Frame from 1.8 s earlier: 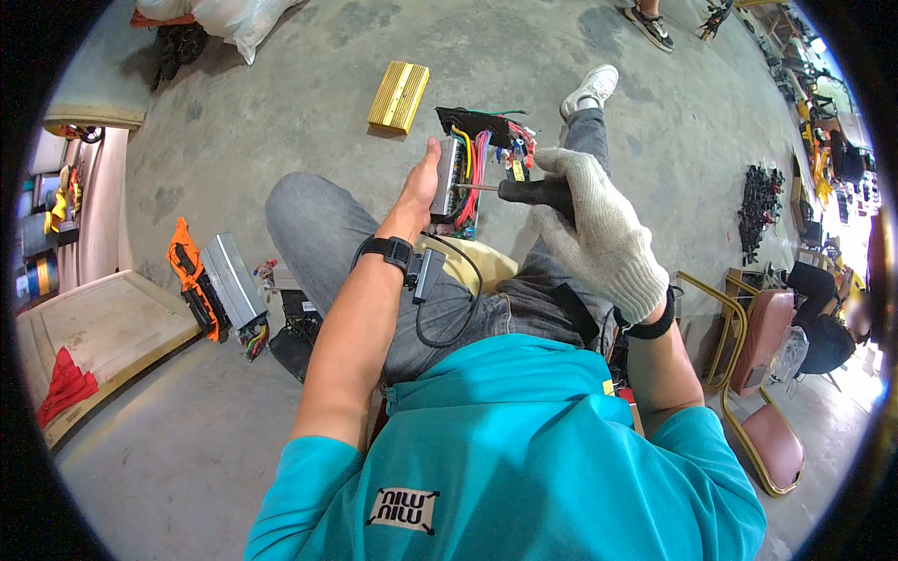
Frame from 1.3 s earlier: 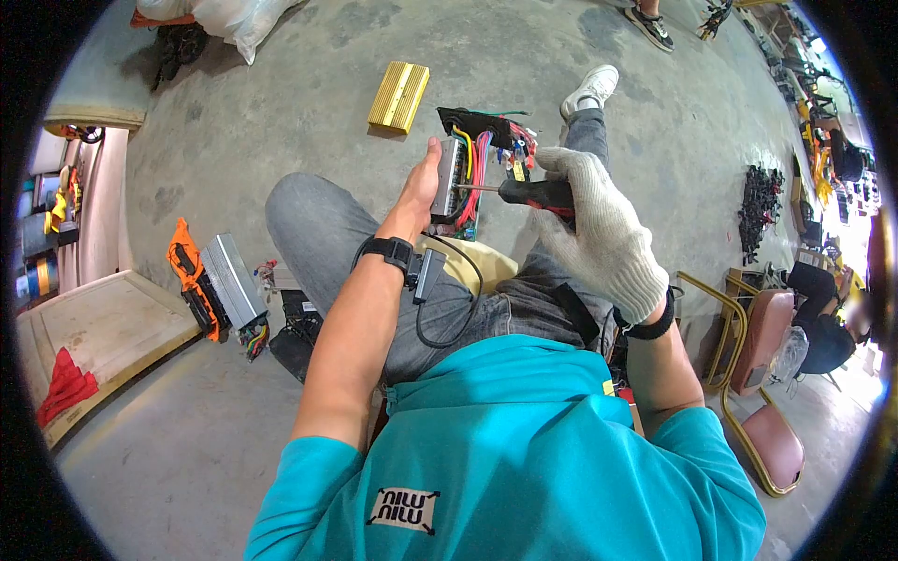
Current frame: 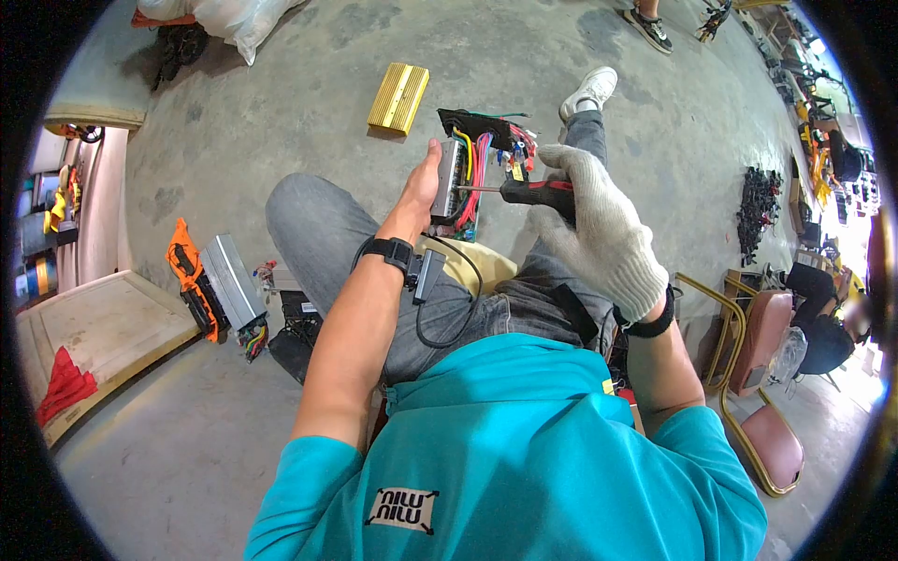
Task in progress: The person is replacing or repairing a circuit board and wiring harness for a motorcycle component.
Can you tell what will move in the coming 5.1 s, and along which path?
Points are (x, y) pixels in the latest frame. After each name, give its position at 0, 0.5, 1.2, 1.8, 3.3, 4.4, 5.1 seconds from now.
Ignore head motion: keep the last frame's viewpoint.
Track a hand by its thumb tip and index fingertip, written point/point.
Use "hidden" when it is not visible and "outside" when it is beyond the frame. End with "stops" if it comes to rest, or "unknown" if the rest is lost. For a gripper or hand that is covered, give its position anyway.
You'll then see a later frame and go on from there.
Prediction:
green circuit board with heat sink and wiring harness: (462, 182) (461, 182) (418, 156) (388, 160) (384, 159) (381, 173) (390, 174)
screwdriver with black and red handle: (525, 192) (525, 190) (604, 143) (575, 124) (469, 176) (524, 143) (515, 151)
left hand: (430, 137)/(466, 158) (431, 138)/(467, 158) (379, 127)/(424, 134) (389, 127)/(430, 114) (393, 141)/(414, 137) (349, 145)/(410, 147) (365, 140)/(425, 146)
right hand: (543, 209)/(551, 163) (543, 207)/(554, 164) (631, 148)/(639, 123) (587, 122)/(596, 115) (463, 173)/(470, 176) (550, 143)/(541, 137) (549, 159)/(541, 150)

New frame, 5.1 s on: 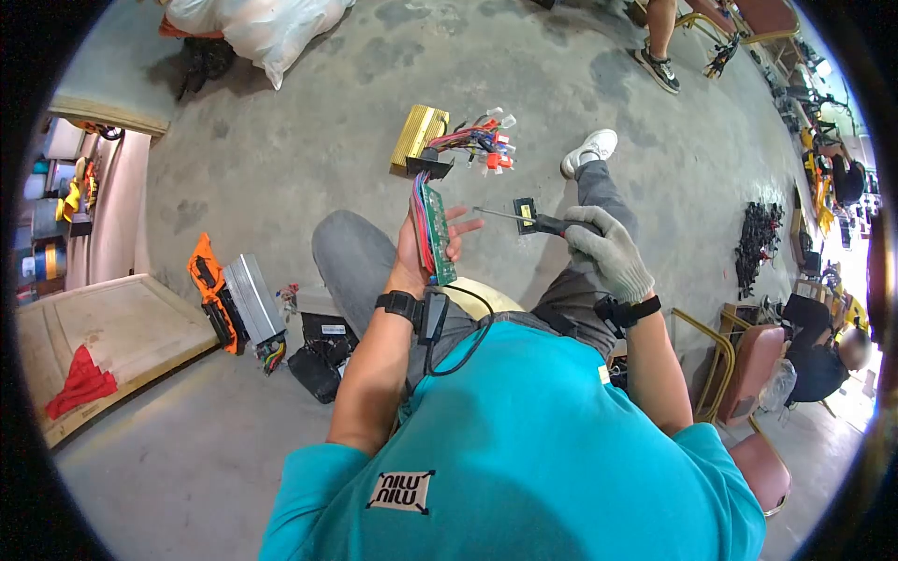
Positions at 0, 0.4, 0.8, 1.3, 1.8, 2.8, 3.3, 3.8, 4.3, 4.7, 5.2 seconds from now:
green circuit board with heat sink and wiring harness: (434, 230) (435, 232) (434, 233) (437, 235) (438, 235) (445, 237) (449, 239) (450, 241) (449, 238) (454, 236) (460, 237)
screwdriver with black and red handle: (544, 223) (537, 225) (535, 228) (533, 233) (533, 236) (532, 239) (534, 241) (535, 240) (540, 235) (548, 245) (512, 256)
left hand: (413, 198)/(465, 207) (415, 199)/(467, 210) (412, 197)/(465, 213) (411, 197)/(466, 216) (413, 197)/(468, 217) (417, 198)/(467, 222) (423, 201)/(471, 225) (424, 203)/(472, 228) (421, 203)/(471, 223) (422, 204)/(456, 213) (427, 204)/(460, 212)
right hand: (573, 233)/(566, 222) (563, 237)/(559, 222) (559, 240)/(557, 227) (556, 245)/(554, 230) (556, 246)/(554, 232) (556, 242)/(555, 231) (559, 241)/(563, 231) (558, 244)/(563, 233) (562, 244)/(567, 227) (587, 255)/(589, 230) (544, 269)/(538, 241)

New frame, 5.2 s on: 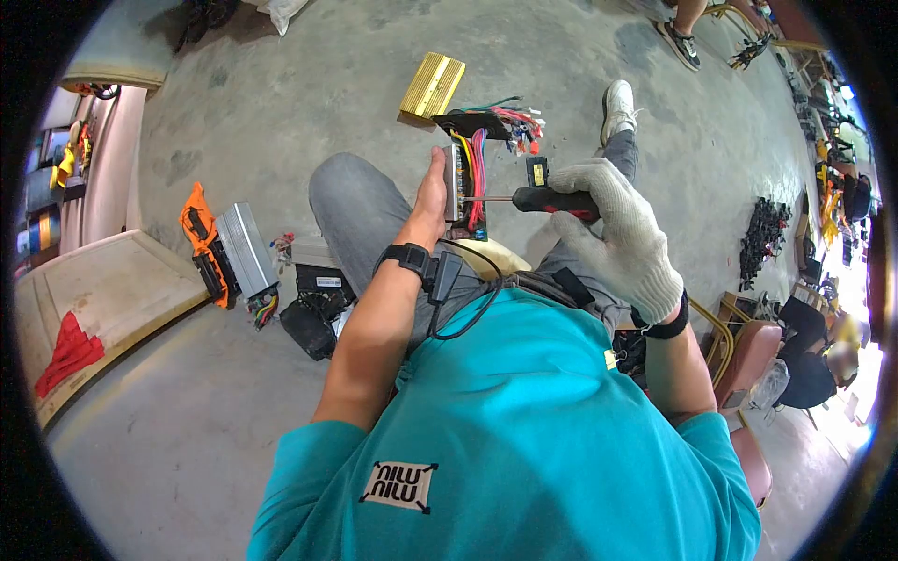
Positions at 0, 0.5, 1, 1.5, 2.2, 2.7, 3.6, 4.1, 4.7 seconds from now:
right hand: (567, 217)/(564, 184) (552, 218)/(548, 191) (551, 217)/(544, 192) (549, 214)/(543, 177) (548, 215)/(554, 162) (554, 214)/(556, 161) (554, 215)/(558, 159) stops

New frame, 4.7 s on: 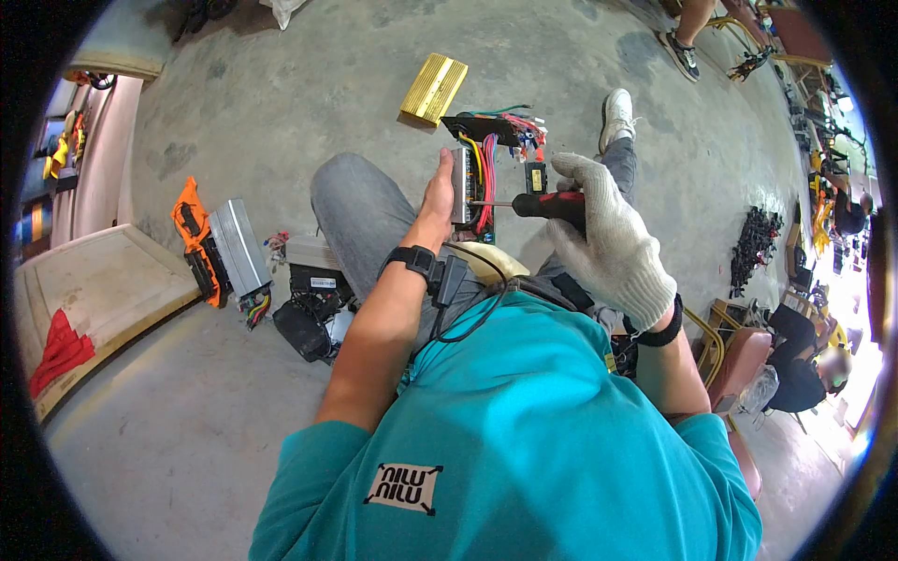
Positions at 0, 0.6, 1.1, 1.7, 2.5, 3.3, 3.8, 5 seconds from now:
green circuit board with heat sink and wiring harness: (474, 187) (476, 186) (476, 186) (476, 186) (475, 186) (426, 186) (411, 186) (410, 181)
screwdriver with black and red handle: (533, 205) (534, 203) (534, 201) (535, 203) (535, 203) (613, 212) (523, 172) (475, 172)
left hand: (440, 147)/(479, 160) (441, 146)/(479, 161) (441, 147)/(479, 162) (441, 147)/(479, 163) (442, 148)/(477, 161) (393, 155)/(445, 176) (388, 154)/(434, 171) (386, 160)/(430, 158)
right hand: (555, 221)/(564, 164) (558, 220)/(567, 169) (557, 219)/(565, 169) (557, 215)/(563, 176) (551, 215)/(561, 183) (631, 223)/(640, 201) (526, 169)/(538, 159) (473, 171)/(485, 173)

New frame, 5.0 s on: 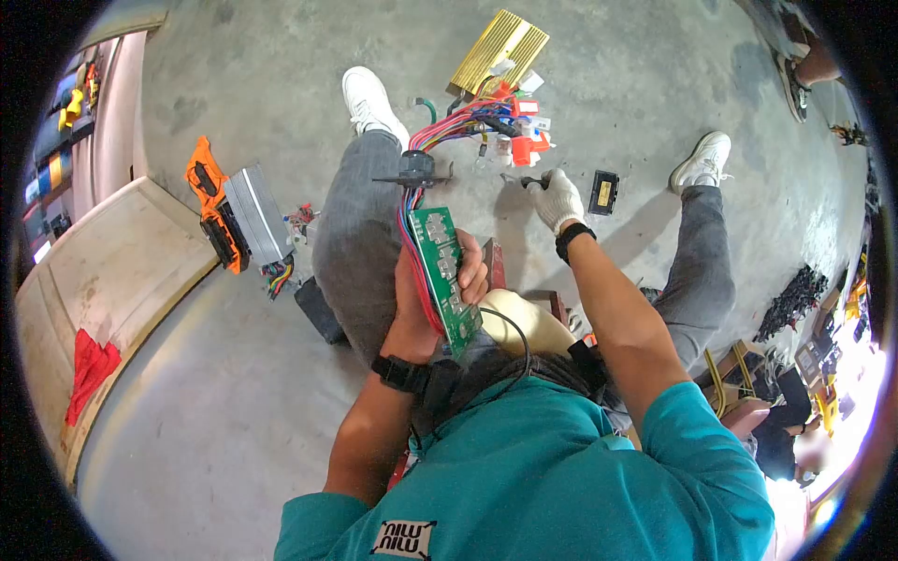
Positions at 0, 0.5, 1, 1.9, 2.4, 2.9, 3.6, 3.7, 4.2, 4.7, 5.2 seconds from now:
green circuit board with heat sink and wiring harness: (441, 273) (451, 271) (455, 248) (471, 251) (474, 251) (476, 245) (498, 259) (501, 261) (509, 253) (515, 254) (518, 254)
screwdriver with black and red handle: (529, 181) (541, 191) (599, 290) (596, 319) (596, 317) (593, 312) (640, 389) (621, 414) (561, 426) (552, 428) (552, 422)
left hand: (410, 227)/(471, 245) (415, 225)/(484, 239) (408, 213)/(492, 218) (439, 213)/(513, 230) (446, 214)/(517, 230) (445, 210)/(516, 221) (460, 214)/(507, 233) (465, 215)/(510, 235) (463, 209)/(508, 224) (473, 209)/(513, 226) (474, 210)/(512, 224)
right hand: (527, 183)/(542, 182) (545, 191)/(558, 189) (625, 319)/(627, 289) (613, 351)/(626, 317) (617, 345)/(626, 313) (612, 336)/(623, 307) (657, 426)/(680, 393) (641, 446)/(667, 420) (585, 446)/(601, 434) (574, 444)/(581, 439) (577, 439)/(569, 435)

